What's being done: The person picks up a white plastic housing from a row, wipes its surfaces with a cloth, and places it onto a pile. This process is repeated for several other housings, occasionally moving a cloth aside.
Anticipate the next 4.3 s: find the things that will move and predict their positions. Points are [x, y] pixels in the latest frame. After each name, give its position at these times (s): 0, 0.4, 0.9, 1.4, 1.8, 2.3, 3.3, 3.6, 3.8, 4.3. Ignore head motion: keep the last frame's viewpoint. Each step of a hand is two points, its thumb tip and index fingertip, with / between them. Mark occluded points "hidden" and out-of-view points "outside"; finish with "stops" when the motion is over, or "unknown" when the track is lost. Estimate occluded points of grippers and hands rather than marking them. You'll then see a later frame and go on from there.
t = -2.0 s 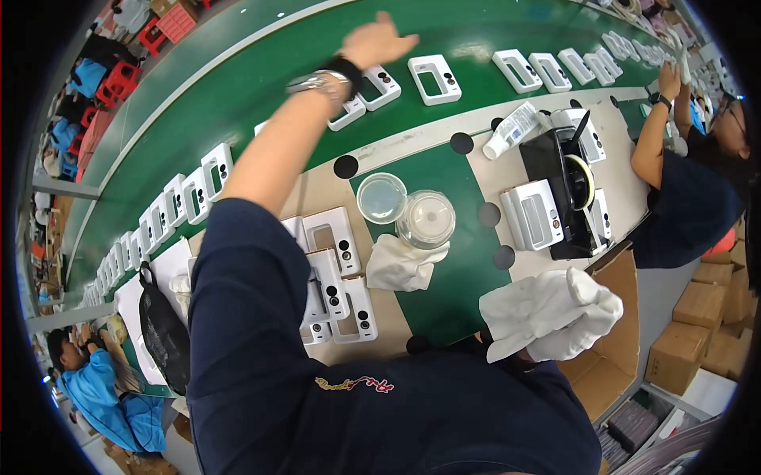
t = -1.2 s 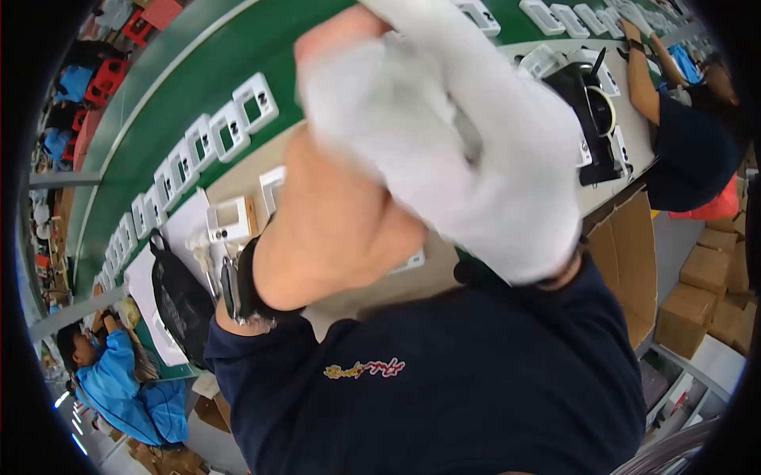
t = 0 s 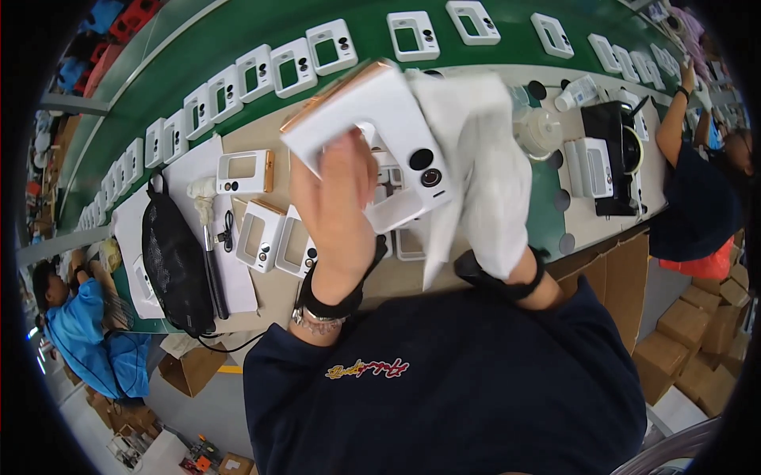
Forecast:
white wiping cloth: [458, 142] [476, 179] [515, 274] [537, 274] [506, 281] [499, 286] [443, 292] [500, 284] [294, 197] [308, 192]
white plastic housing: [375, 142] [403, 202] [368, 32] [439, 44] stops
pair of white plastic housings: [225, 93] [225, 93] [225, 93] [225, 93] [257, 102] [264, 116] [277, 253] stops
white plastic housing: [254, 74] [254, 74] [254, 74] [254, 74] [254, 74] [259, 89] [263, 105] [271, 105] [279, 144] [323, 280]
left hand: [375, 155]/[355, 104] [374, 189]/[383, 174] [369, 17]/[344, 13] [385, 12]/[358, 10] [284, 95]/[262, 97] [273, 126]/[252, 133] [256, 101]/[245, 99] [273, 94]/[257, 84] [358, 210]/[332, 159] [333, 259]/[306, 195]
right hand: [458, 136]/[443, 104] [449, 174]/[411, 165] [517, 255]/[508, 208] [526, 278]/[496, 249] [498, 271]/[472, 249] [504, 274]/[478, 255] [472, 309]/[439, 299] [546, 293]/[492, 262] [327, 240]/[313, 204] [319, 208]/[301, 179]

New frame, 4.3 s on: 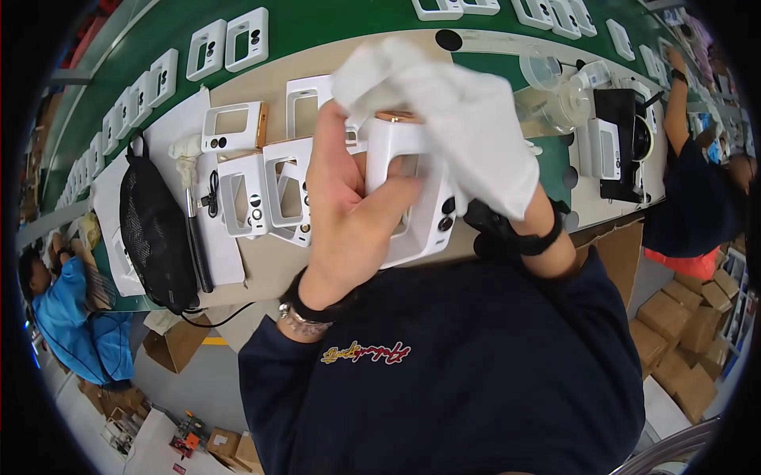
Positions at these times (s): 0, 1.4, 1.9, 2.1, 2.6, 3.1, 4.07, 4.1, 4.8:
white wiping cloth: [398, 83] [408, 134] [392, 117] [430, 144] [545, 201] [510, 217] [313, 118] [308, 125] [290, 36]
white plastic housing: [410, 190] [369, 245] [499, 117] outside outside stops
white plastic housing: [206, 50] [206, 50] [206, 50] [206, 50] [206, 50] [236, 18] [160, 111] [154, 109] [275, 181]
left hand: [409, 171]/[381, 91] [296, 192]/[319, 152] [378, 336]/[263, 1] outside outside [237, 18]/[216, 18] [209, 115]/[203, 152] [200, 117]/[197, 154] [254, 162]/[231, 177]
right hand: [411, 103]/[391, 68] [384, 148]/[380, 96] [377, 85]/[335, 62] [419, 144]/[367, 124] [539, 205]/[516, 150] [551, 217]/[478, 196] [336, 88]/[313, 64] [321, 104]/[303, 78] [337, 85]/[323, 33]

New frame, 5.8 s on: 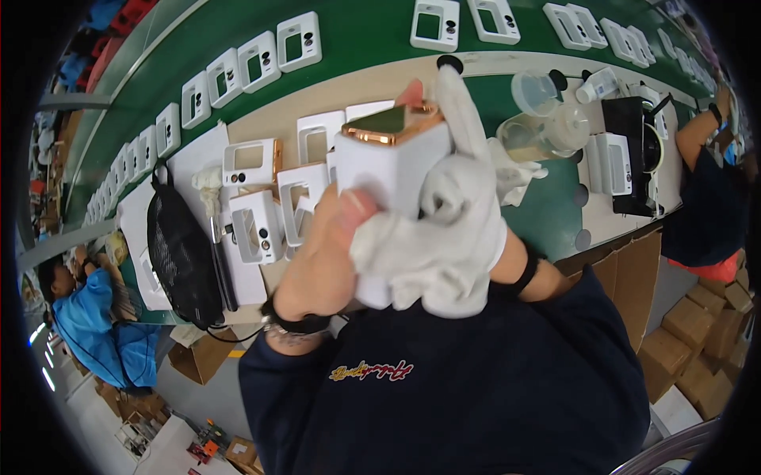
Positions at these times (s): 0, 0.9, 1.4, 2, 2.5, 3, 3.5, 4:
white wiping cloth: [416, 243] [526, 203] [449, 112] [636, 203] [572, 141] [517, 120] [554, 102] [520, 107]
white plastic housing: [390, 172] outside stops
white plastic housing: [298, 43] [314, 32] [387, 134] [398, 219] [380, 217] [384, 207] [369, 213] [356, 218]
left hand: [333, 197]/[395, 151] [310, 32]/[289, 18] [368, 117]/[374, 88] [362, 201]/[382, 164] [360, 206]/[366, 159] [367, 192]/[362, 149] [360, 196]/[352, 155] [349, 189]/[338, 143]
right hand: [374, 247]/[346, 213] [518, 235]/[516, 227] [430, 118]/[421, 69] [673, 173]/[687, 116] [575, 135]/[571, 84] [564, 118]/[565, 75] [584, 129]/[572, 76] [552, 145]/[540, 90]

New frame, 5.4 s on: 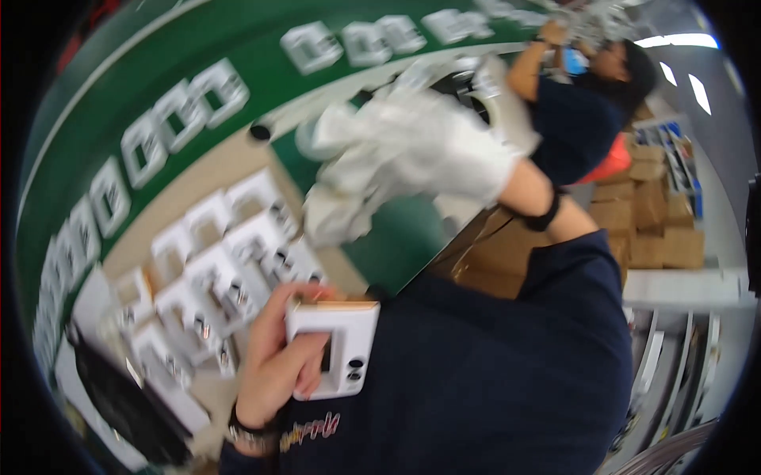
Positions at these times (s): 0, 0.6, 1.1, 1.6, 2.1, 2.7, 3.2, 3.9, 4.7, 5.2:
white wiping cloth: [351, 172] [365, 341] [408, 285] [295, 289] [281, 262] [401, 289] [397, 264] [387, 295] [344, 285] [382, 215]
white plastic housing: [333, 348] [388, 392] [369, 356] [220, 287] [217, 329] [145, 85] [161, 84] stops
pair of white plastic housings: hidden hidden hidden hidden [90, 232] [120, 191] [132, 177] [217, 311] [180, 340] [180, 340]
white plastic housing: hidden hidden hidden hidden hidden hidden hidden [99, 210] [99, 210] [124, 183]
left hand: [325, 336]/[329, 295] [353, 367]/[374, 343] [332, 353]/[352, 327] [209, 304]/[194, 276] [225, 311]/[191, 263] [143, 80]/[145, 91] [153, 155]/[131, 173] [201, 319]/[183, 338] [103, 203]/[94, 209] [108, 181]/[106, 176]
right hand: [398, 160]/[359, 125] [414, 373]/[377, 370] [435, 324]/[407, 305] [292, 350]/[264, 322] [287, 301]/[258, 263] [402, 298]/[370, 278] [400, 265]/[371, 243] [435, 284]/[377, 267] [368, 262]/[339, 255] [401, 178]/[376, 120]

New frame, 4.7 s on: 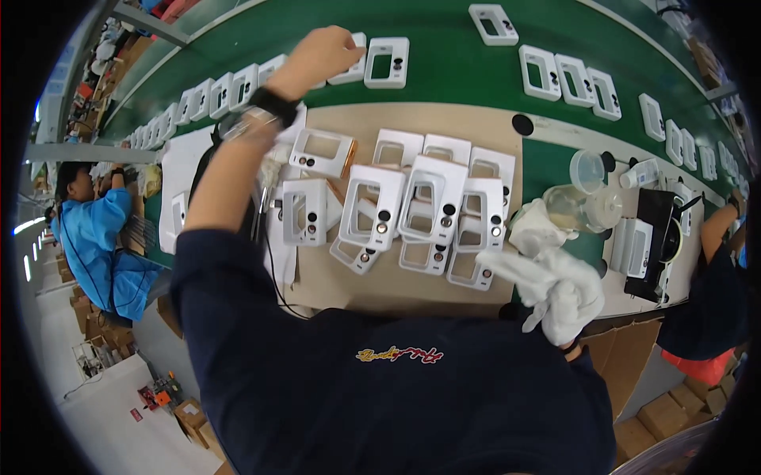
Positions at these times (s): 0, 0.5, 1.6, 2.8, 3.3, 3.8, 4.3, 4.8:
white wiping cloth: [541, 283] [619, 265] [501, 219] [412, 319] [533, 422] [591, 425] [541, 267] [428, 175]
white plastic housing: [386, 63] [427, 67] [431, 193] [379, 236] [456, 78] [488, 82] stops
white plastic housing: [350, 62] [350, 62] [350, 62] [350, 62] [350, 62] [411, 44] [400, 102] [308, 268]
left hand: [370, 60]/[352, 57] [419, 55]/[414, 48] [456, 234]/[428, 222] [317, 196]/[420, 148] [487, 45]/[453, 44] [395, 31]/[381, 18] [390, 84]/[390, 42] [332, 217]/[333, 149]
right hand: [573, 282]/[552, 261] [645, 255]/[652, 210] [514, 208]/[530, 177] [402, 348]/[401, 328] [511, 429]/[517, 428] [547, 426]/[558, 417] [578, 378]/[652, 231] [403, 159]/[412, 101]

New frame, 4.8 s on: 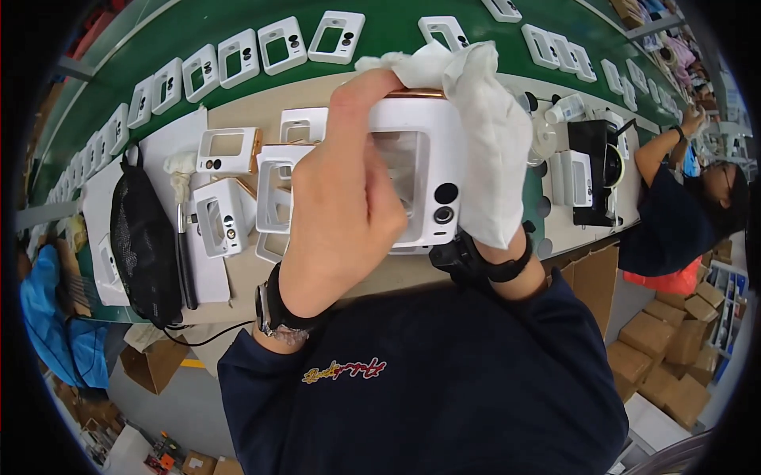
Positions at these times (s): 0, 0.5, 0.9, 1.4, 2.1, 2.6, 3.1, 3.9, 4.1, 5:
white wiping cloth: [470, 95] [463, 132] [397, 152] [365, 159] [393, 185] [427, 185] [336, 196] [395, 237] [423, 281] [467, 250]
white plastic housing: [410, 172] [405, 193] [376, 237] [339, 255] [280, 272] [311, 213] [265, 193] [180, 9] outside outside
left hand: [367, 152]/[383, 75] [370, 172]/[379, 94] [343, 201]/[346, 101] [322, 221]/[316, 102] [317, 158]/[370, 125] [258, 141]/[316, 117] [148, 223]/[244, 107] outside outside [440, 21]/outside
right hand: [463, 76]/[439, 42] [442, 151]/[450, 92] [399, 170]/[389, 130] [371, 166]/[358, 138] [353, 166]/[357, 160] [413, 168]/[368, 157] [328, 225]/[309, 185] [360, 217]/[355, 211] [408, 270]/[391, 284] [454, 270]/[448, 280]

